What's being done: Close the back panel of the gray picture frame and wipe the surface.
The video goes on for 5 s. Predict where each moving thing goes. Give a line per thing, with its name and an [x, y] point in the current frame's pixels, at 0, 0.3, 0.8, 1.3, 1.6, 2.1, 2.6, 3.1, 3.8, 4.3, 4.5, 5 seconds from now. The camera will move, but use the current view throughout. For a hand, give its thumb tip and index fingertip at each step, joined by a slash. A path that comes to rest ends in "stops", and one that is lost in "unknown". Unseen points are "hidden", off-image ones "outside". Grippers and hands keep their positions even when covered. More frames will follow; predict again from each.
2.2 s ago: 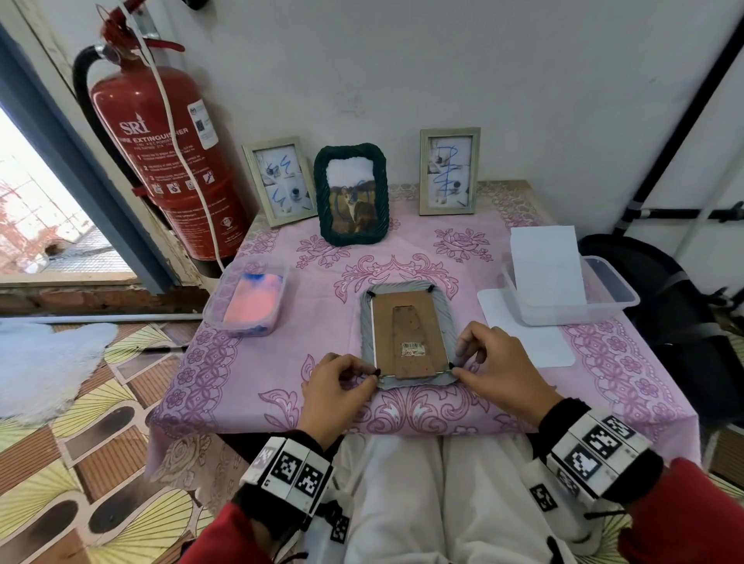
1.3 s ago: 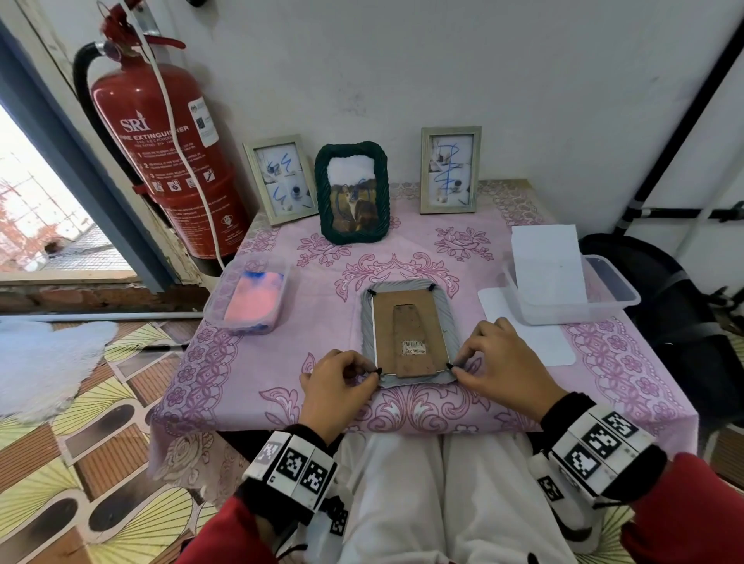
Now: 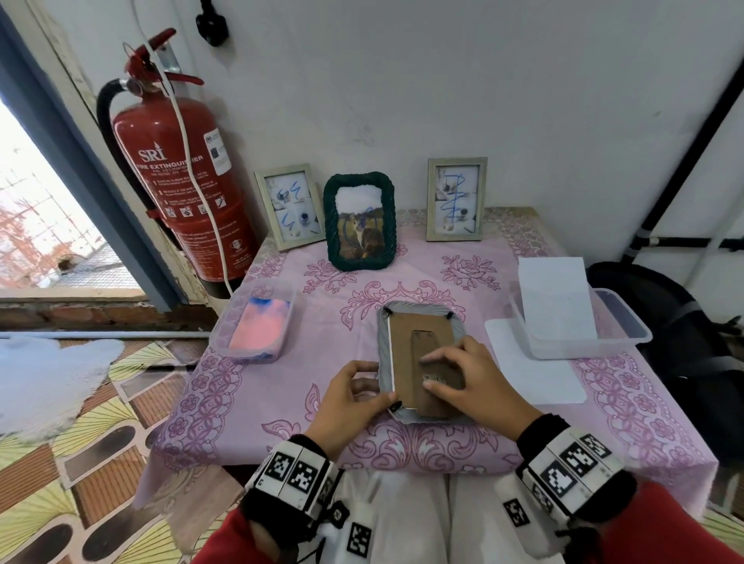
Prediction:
gray picture frame: [422, 361] [433, 317] [442, 276] [432, 295] [421, 299] [403, 325] [403, 348] stops
pink and blue cloth: [259, 326] [259, 326] [259, 326] [259, 326] [259, 326] [259, 326] [259, 326] [259, 326] [266, 320] [292, 268] [353, 283] [406, 338]
left hand: [394, 394]/[381, 367] [405, 366]/[396, 333] [444, 340]/[438, 306] [387, 319]/[366, 286] [381, 324]/[369, 291] [374, 346]/[356, 313] [383, 370]/[353, 336] [324, 310]/[316, 292] [271, 332]/[274, 309] [292, 280]/[289, 256] [351, 296]/[352, 269] [392, 336]/[399, 319]
right hand: [424, 379]/[420, 358] [416, 318]/[417, 296] [442, 274]/[454, 263] [476, 280]/[479, 266] [466, 286]/[464, 267] [431, 353]/[449, 304] [429, 368]/[443, 327] [432, 369]/[435, 328] [431, 373]/[428, 324] stops

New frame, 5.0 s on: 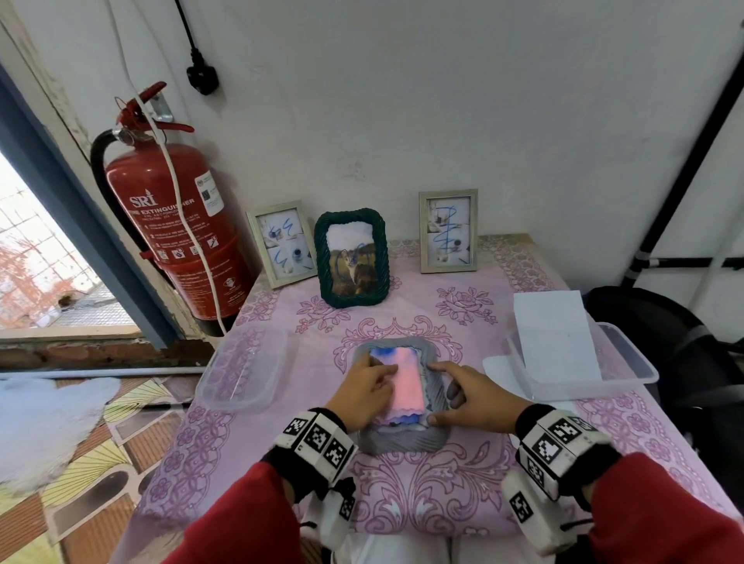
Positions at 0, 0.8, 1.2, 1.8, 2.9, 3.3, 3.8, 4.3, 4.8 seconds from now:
pink and blue cloth: [400, 383] [383, 370] [376, 399] [382, 359] [384, 358] [372, 403] [399, 405] [383, 361] [383, 419]
left hand: [386, 380]/[393, 361] [368, 434]/[357, 357] [368, 436]/[361, 357] [369, 435]/[363, 358] [369, 436]/[364, 363] [369, 437]/[362, 370] [369, 435]/[367, 366] [369, 437]/[363, 362] [367, 437]/[361, 361]
right hand: [426, 420]/[427, 361] [386, 389]/[379, 357] [394, 410]/[384, 410] [395, 362]/[384, 359] [400, 363]/[391, 358] [391, 415]/[378, 408] [418, 412]/[398, 400] [403, 367]/[388, 356] [410, 433]/[391, 421]

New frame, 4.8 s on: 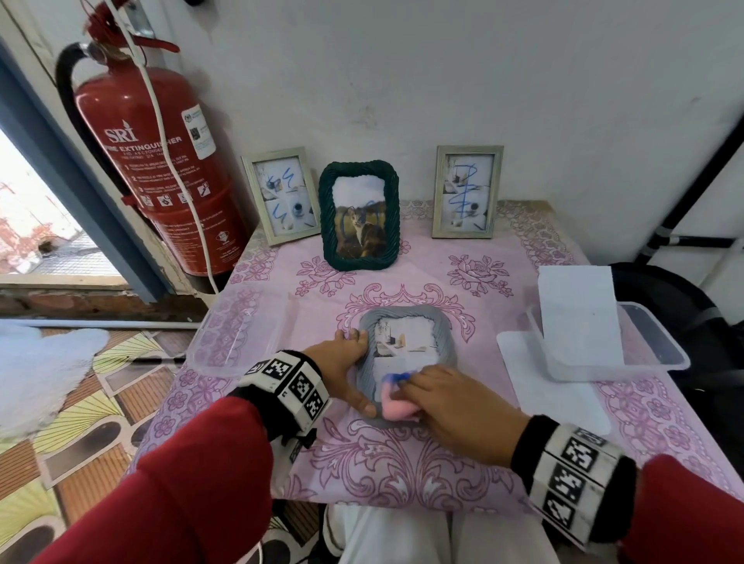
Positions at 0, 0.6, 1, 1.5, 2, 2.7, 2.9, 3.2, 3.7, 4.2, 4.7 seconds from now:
pink and blue cloth: [396, 398] [407, 333] [384, 368] [402, 381] [395, 343] [404, 350] [404, 355] [406, 367] [404, 358] stops
right hand: [420, 409]/[399, 396] [422, 337]/[402, 324] [397, 383]/[376, 367] [418, 390]/[393, 371] [407, 354]/[387, 327] [409, 347]/[420, 315] [412, 351]/[424, 314] [415, 362]/[427, 336] [411, 362]/[422, 337] [445, 335]/[448, 325] [446, 374]/[444, 325]

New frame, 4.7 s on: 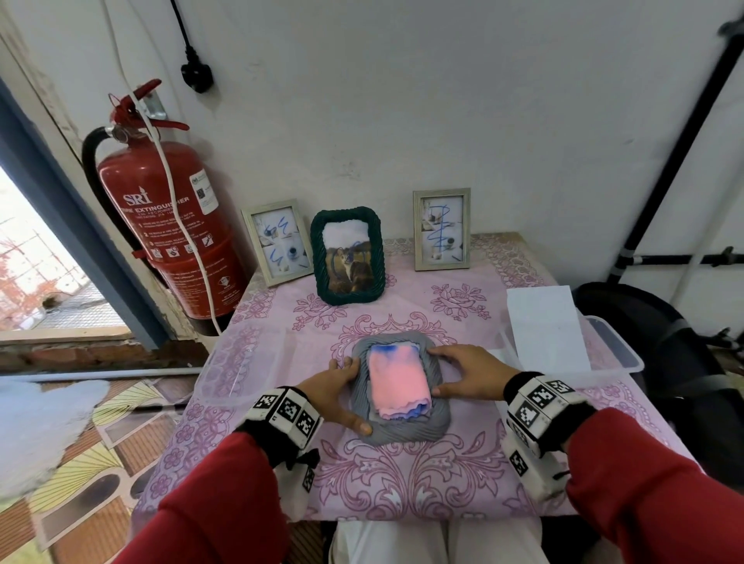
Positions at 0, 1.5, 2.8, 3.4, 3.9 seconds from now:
pink and blue cloth: [399, 380] [384, 360] [249, 363] stops
left hand: [369, 426]/[353, 353] [373, 362]/[358, 334] [227, 376]/[248, 339] [263, 376]/[265, 348] [269, 330]/[268, 307]

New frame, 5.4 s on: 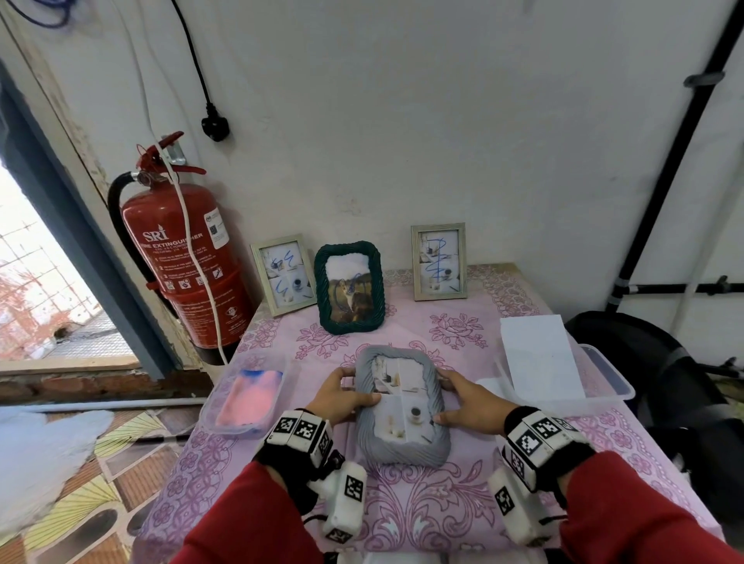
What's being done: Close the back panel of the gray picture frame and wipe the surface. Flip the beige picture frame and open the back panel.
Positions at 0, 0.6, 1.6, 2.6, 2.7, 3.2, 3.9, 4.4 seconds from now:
gray picture frame: [401, 404] [421, 369] [511, 217] [524, 260] [525, 263] [525, 271] [519, 278] [519, 278]
left hand: [379, 397]/[363, 374] [390, 364]/[382, 335] [462, 248]/[455, 211] [483, 294]/[481, 262] [482, 296]/[480, 265] [483, 299]/[481, 267] [450, 259]/[449, 242] [418, 233]/[415, 217]
right hand: [432, 419]/[434, 369] [452, 344]/[460, 325] [549, 194]/[545, 190] [555, 247]/[551, 243] [554, 249]/[552, 247] [556, 267]/[556, 264] [539, 215]/[537, 199] [453, 222]/[453, 211]

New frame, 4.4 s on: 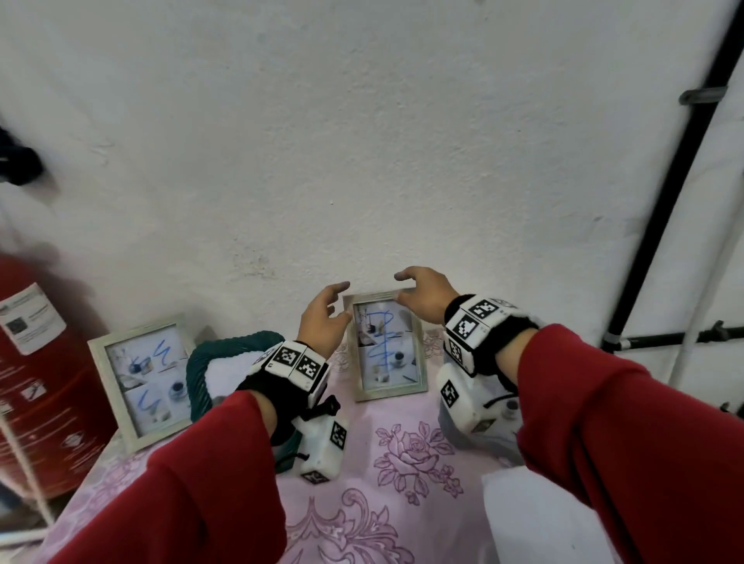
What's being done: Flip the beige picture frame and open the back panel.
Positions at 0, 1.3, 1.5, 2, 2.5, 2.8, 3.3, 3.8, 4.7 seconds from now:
beige picture frame: [386, 344] [370, 327] [364, 385] outside outside outside outside outside outside
left hand: [350, 310]/[347, 284] [292, 271]/[292, 244] [256, 309]/[261, 271] [224, 497]/[242, 440] outside/[238, 522] outside outside outside outside
right hand: [400, 293]/[400, 273] [430, 269]/[431, 262] [451, 345]/[435, 346] [475, 560]/[434, 534] outside outside outside outside/[407, 555] outside

